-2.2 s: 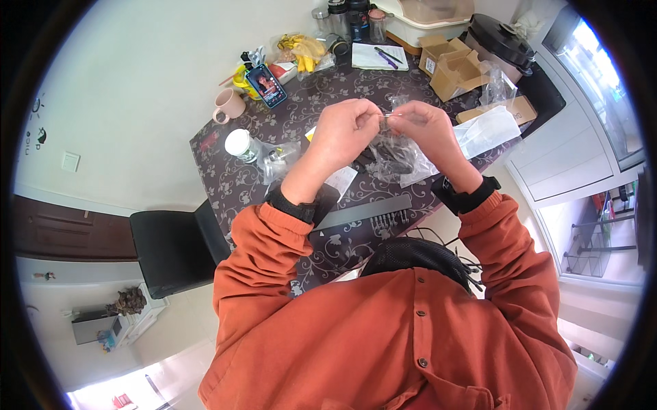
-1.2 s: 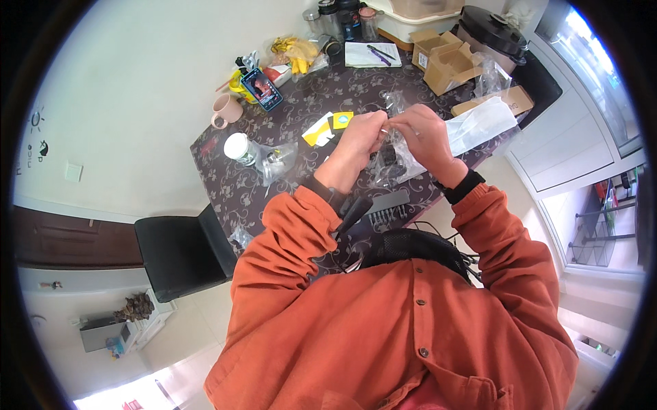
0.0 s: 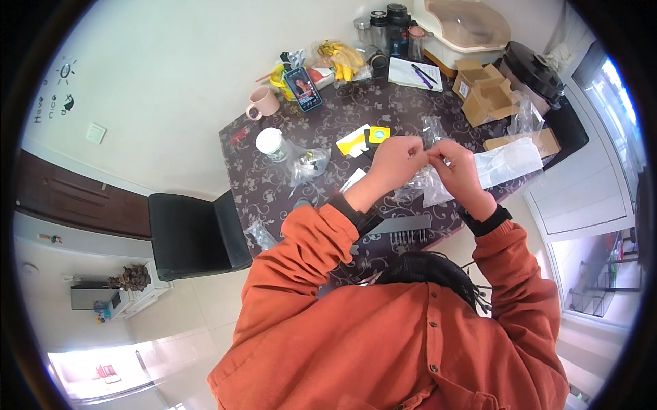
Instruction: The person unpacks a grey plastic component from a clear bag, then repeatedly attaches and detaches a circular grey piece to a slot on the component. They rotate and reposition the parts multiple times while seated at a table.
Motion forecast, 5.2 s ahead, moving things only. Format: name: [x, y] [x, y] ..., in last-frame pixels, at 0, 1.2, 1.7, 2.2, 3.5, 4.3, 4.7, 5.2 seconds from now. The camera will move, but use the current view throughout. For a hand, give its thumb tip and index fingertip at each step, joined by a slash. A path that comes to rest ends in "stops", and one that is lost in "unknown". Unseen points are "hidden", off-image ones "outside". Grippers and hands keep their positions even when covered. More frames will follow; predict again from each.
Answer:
clear plastic bag: [420, 179] [393, 151] [406, 134] [402, 141] [399, 151] [415, 160] [422, 123] [418, 117]
round grey piece with a short arm: [418, 178] [398, 141] [407, 125] [402, 134] [394, 152] [388, 153] [387, 145] [393, 146]
left hand: [419, 155]/[413, 160] [376, 150]/[376, 165] [391, 150]/[398, 147] [407, 179]/[404, 183] [378, 175]/[380, 193] [366, 157]/[372, 172] [364, 160]/[364, 148] [374, 175]/[372, 151]
right hand: [430, 158]/[430, 156] [407, 143]/[391, 148] [415, 129]/[400, 129] [415, 134]/[417, 133] [405, 135]/[407, 137] [423, 151]/[426, 155] [436, 130]/[433, 128] [390, 146]/[388, 134]

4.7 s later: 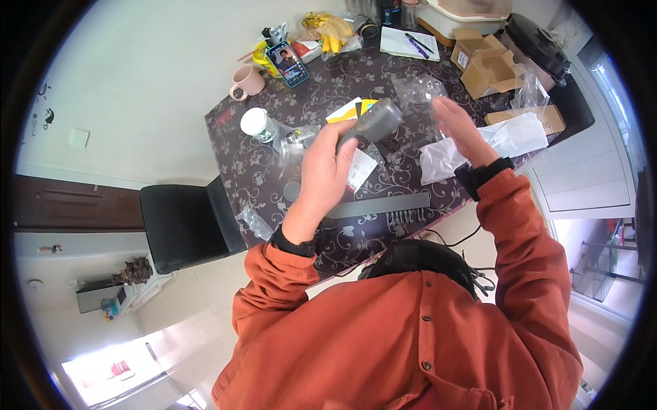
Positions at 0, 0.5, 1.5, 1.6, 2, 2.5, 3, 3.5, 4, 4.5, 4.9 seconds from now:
round grey piece with a short arm: [378, 121] [384, 123] [398, 198] [398, 200] [391, 200] [402, 204] [409, 205] [367, 231] [350, 245] [328, 251] [321, 249]
left hand: [352, 139]/[352, 126] [363, 156]/[359, 130] [384, 216]/[379, 196] [383, 217]/[377, 198] [371, 215]/[364, 198] [369, 189]/[373, 199] [397, 195]/[405, 189] [361, 214]/[370, 212] [347, 230]/[356, 228] [325, 239]/[336, 227] [316, 234]/[330, 224]
right hand: [434, 103]/[431, 100] [380, 124]/[378, 109] [397, 190]/[387, 182] [395, 193]/[385, 185] [396, 195]/[385, 182] [404, 204]/[395, 201] [418, 202]/[402, 212] [431, 213]/[422, 190] [426, 208]/[415, 190] [430, 202]/[414, 182] [423, 195]/[417, 180]

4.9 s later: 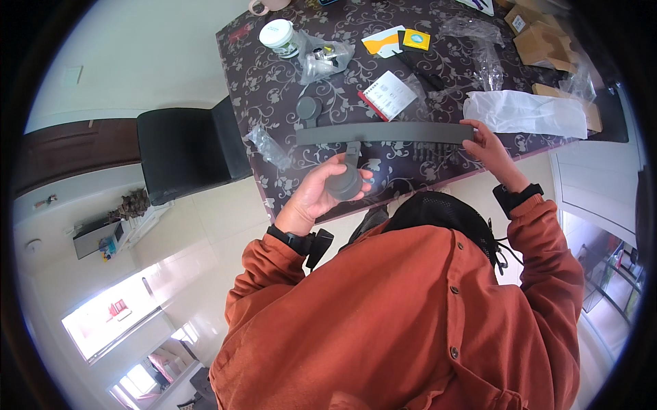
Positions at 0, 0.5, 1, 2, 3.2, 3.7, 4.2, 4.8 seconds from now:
round grey piece with a short arm: [344, 180] [343, 158] [363, 145] [428, 135] [395, 159] [408, 173] [413, 177] [414, 182]
long grey plastic bar with hooks: [387, 131] [397, 129] [404, 136] [436, 151] [369, 130] [372, 128] [373, 129] [369, 141]
left hand: [342, 163]/[357, 153] [345, 148]/[354, 138] [372, 143]/[372, 130] [432, 149]/[430, 132] [403, 168]/[395, 141] [419, 182]/[407, 142] [420, 185]/[414, 143] [425, 191]/[417, 148]
right hand: [464, 143]/[459, 125] [472, 128]/[467, 122] [476, 129]/[466, 131] [460, 165]/[463, 152] [436, 146]/[421, 146] [431, 143]/[415, 141] [428, 141]/[411, 140] [425, 144]/[413, 142]

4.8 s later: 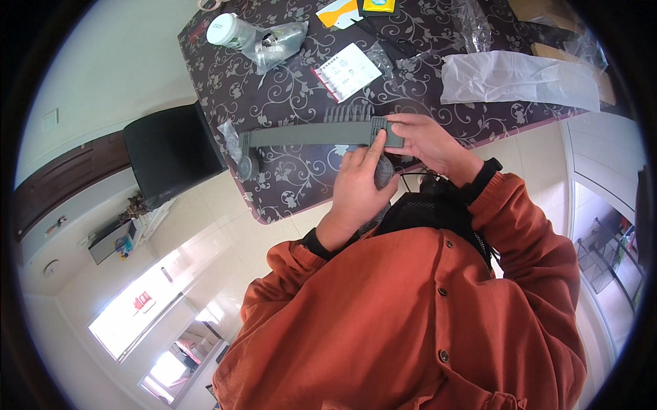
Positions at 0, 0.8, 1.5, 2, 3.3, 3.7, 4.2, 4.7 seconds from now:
round grey piece with a short arm: [381, 170] [370, 144] [371, 73] [366, 71] [368, 92] [374, 137] [381, 159] [387, 146]
long grey plastic bar with hooks: [320, 133] [302, 137] [335, 116] [325, 107] [292, 115] [323, 110] [320, 122] [312, 119]
left hand: [395, 178]/[381, 131] [374, 157]/[369, 118] [392, 85]/[381, 83] [380, 78]/[376, 69] [373, 106]/[358, 88] [358, 149]/[371, 122] [390, 171]/[380, 138] [401, 154]/[376, 116]
right hand: [393, 125]/[381, 122] [389, 105]/[374, 104] [390, 107]/[387, 95] [390, 102]/[386, 96] [393, 111]/[390, 93] [400, 120]/[390, 91] [396, 113]/[385, 115] [397, 105]/[387, 104]

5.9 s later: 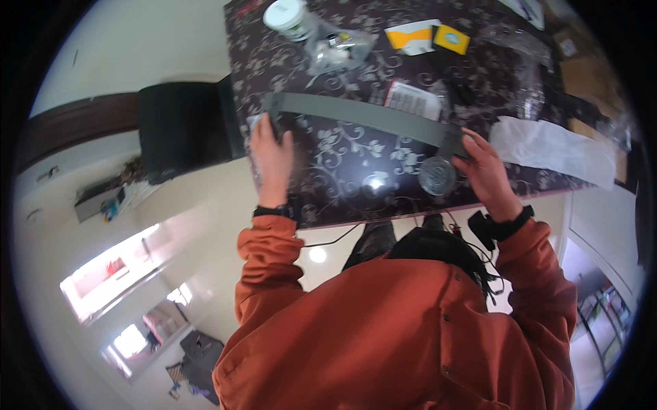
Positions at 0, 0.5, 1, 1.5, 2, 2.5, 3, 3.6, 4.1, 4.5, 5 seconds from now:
round grey piece with a short arm: [437, 175] [429, 147] [452, 177] [484, 191] [471, 199] [459, 165] [468, 166] [454, 176] [434, 183] [437, 174] [458, 178]
long grey plastic bar with hooks: [368, 115] [374, 58] [394, 71] [453, 66] [394, 64] [400, 39] [423, 45] [375, 60] [363, 94] [375, 72] [368, 58]
left hand: [287, 132]/[264, 112] [431, 161]/[443, 105] [459, 176]/[477, 124] [487, 193]/[520, 149] [476, 205]/[509, 154] [478, 164]/[493, 115] [482, 169]/[496, 117] [473, 176]/[483, 125] [453, 183]/[461, 137] [450, 179]/[462, 129] [465, 182]/[476, 130]
right hand: [467, 138]/[457, 128] [477, 100]/[458, 85] [509, 117]/[488, 92] [546, 138]/[529, 103] [528, 122]/[503, 81] [535, 116]/[513, 75] [528, 114]/[507, 77] [524, 114]/[503, 80] [507, 122]/[489, 94] [506, 113]/[489, 85] [509, 108]/[491, 80]

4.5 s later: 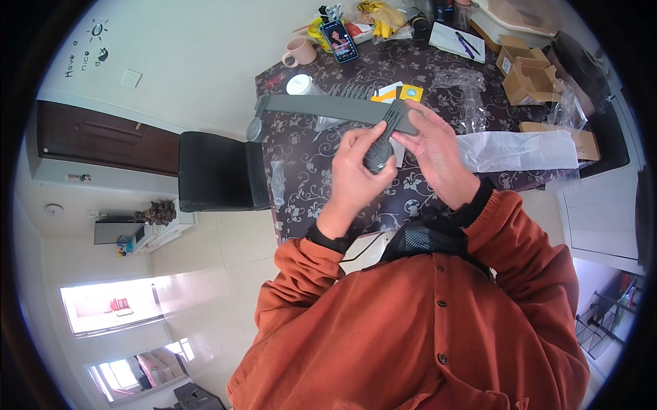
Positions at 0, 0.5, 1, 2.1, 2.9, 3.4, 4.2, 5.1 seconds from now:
round grey piece with a short arm: [378, 155] [391, 154] [369, 140] [374, 152] [369, 148] [370, 150] [379, 167] [365, 142]
long grey plastic bar with hooks: [337, 107] [333, 100] [333, 106] [347, 86] [345, 76] [337, 75] [326, 90] [336, 73]
left hand: [390, 160]/[382, 124] [399, 159]/[389, 122] [382, 146]/[375, 116] [382, 157]/[389, 121] [378, 151]/[383, 113] [383, 150]/[378, 114] [249, 93]/[230, 82] [366, 160]/[362, 112]
right hand: [412, 112]/[403, 103] [414, 109]/[405, 100] [408, 107]/[400, 98] [405, 135]/[395, 131] [401, 120]/[387, 114] [401, 125]/[386, 114] [429, 152]/[414, 134] [415, 129]/[401, 112]

